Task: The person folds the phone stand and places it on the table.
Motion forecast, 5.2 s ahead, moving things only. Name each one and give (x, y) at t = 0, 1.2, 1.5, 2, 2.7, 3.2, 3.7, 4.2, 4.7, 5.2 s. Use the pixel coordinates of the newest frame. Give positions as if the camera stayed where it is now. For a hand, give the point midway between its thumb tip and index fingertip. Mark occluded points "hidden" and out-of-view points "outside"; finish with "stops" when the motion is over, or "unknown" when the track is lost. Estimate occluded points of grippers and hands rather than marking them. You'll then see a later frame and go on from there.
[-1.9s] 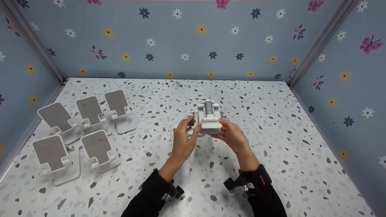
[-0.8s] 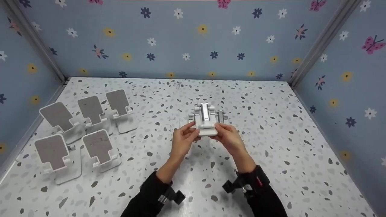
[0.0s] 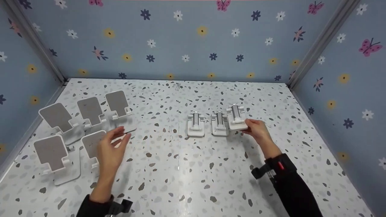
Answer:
white folding phone stand: (236, 118) (243, 125) stops
white folding phone stand: (95, 148) (102, 151) (107, 150) (137, 135) (182, 129) (193, 131) (196, 129) (195, 129) (192, 132) (191, 133)
left hand: (123, 128) (90, 144) (96, 145) (127, 130) (170, 123) (183, 125) (187, 127) (185, 127) (181, 124) (176, 122)
right hand: (241, 117) (246, 129) (246, 125) (224, 117) (193, 131) (195, 136) (199, 132) (198, 134) (193, 136) (191, 137)

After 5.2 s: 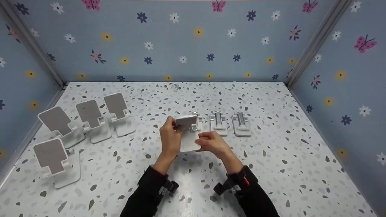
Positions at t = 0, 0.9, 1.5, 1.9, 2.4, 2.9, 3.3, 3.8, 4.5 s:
white folding phone stand: (189, 133) (193, 131) (198, 129) (201, 126) (201, 126) (203, 126) stops
left hand: (174, 123) (181, 114) (190, 120) (192, 127) (191, 129) (193, 131) (190, 122) (191, 123) (191, 128)
right hand: (190, 138) (196, 133) (200, 128) (204, 126) (204, 124) (204, 124) (209, 121) stops

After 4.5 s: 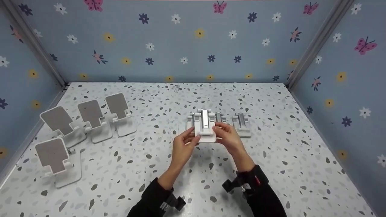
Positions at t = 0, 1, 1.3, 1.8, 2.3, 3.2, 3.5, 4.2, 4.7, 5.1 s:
white folding phone stand: (205, 126) (254, 118) (259, 120) (262, 124) stops
white folding phone stand: (59, 162) (59, 162) (59, 162) (60, 160) (60, 161) (107, 137) (143, 131) (182, 130) (191, 131) (195, 129)
left hand: (192, 128) (75, 122) (47, 131) (40, 143) (41, 153) (93, 131) (129, 123) (171, 120) (180, 122) (187, 123)
right hand: (209, 123) (259, 114) (263, 116) (267, 120) (267, 124) (250, 110) (216, 121) (189, 139) (190, 140) (194, 137)

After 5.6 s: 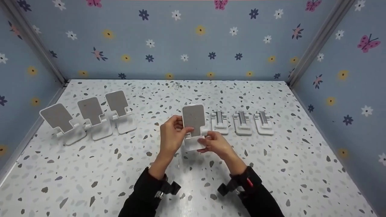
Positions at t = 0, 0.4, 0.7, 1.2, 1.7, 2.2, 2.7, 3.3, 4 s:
left hand: (186, 122) (182, 119) (180, 117) (182, 110) (185, 107) (182, 110) (187, 118) (188, 130) (186, 129)
right hand: (193, 136) (194, 138) (191, 140) (194, 138) (194, 137) (197, 137) (198, 134) (200, 131) (203, 126)

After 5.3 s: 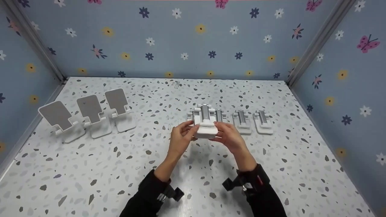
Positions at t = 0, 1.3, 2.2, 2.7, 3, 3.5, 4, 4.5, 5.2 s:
white folding phone stand: (205, 122) (196, 132) (191, 147) (194, 150) (195, 152) stops
white folding phone stand: (121, 110) (121, 110) (121, 110) (122, 109) (121, 109) (129, 107) (155, 104) (186, 114) (195, 117)
left hand: (192, 121) (179, 128) (111, 95) (107, 99) (107, 100) (117, 98) (145, 94) (175, 104) (185, 107)
right hand: (208, 122) (199, 134) (193, 147) (196, 151) (198, 154) (200, 153) (198, 138) (192, 131) (194, 130)

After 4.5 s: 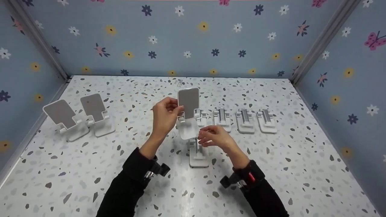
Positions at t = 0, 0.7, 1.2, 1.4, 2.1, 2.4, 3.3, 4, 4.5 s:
white folding phone stand: (189, 113) (198, 116) (197, 116) (196, 117) (196, 118) (196, 118) (204, 121) (209, 118) (206, 119)
left hand: (178, 103) (188, 106) (188, 108) (186, 107) (185, 102) (188, 91) (195, 107) (200, 124) (196, 125)
right hand: (195, 130) (197, 129) (198, 130) (197, 130) (197, 130) (198, 130) (201, 127) (209, 123) (208, 118)

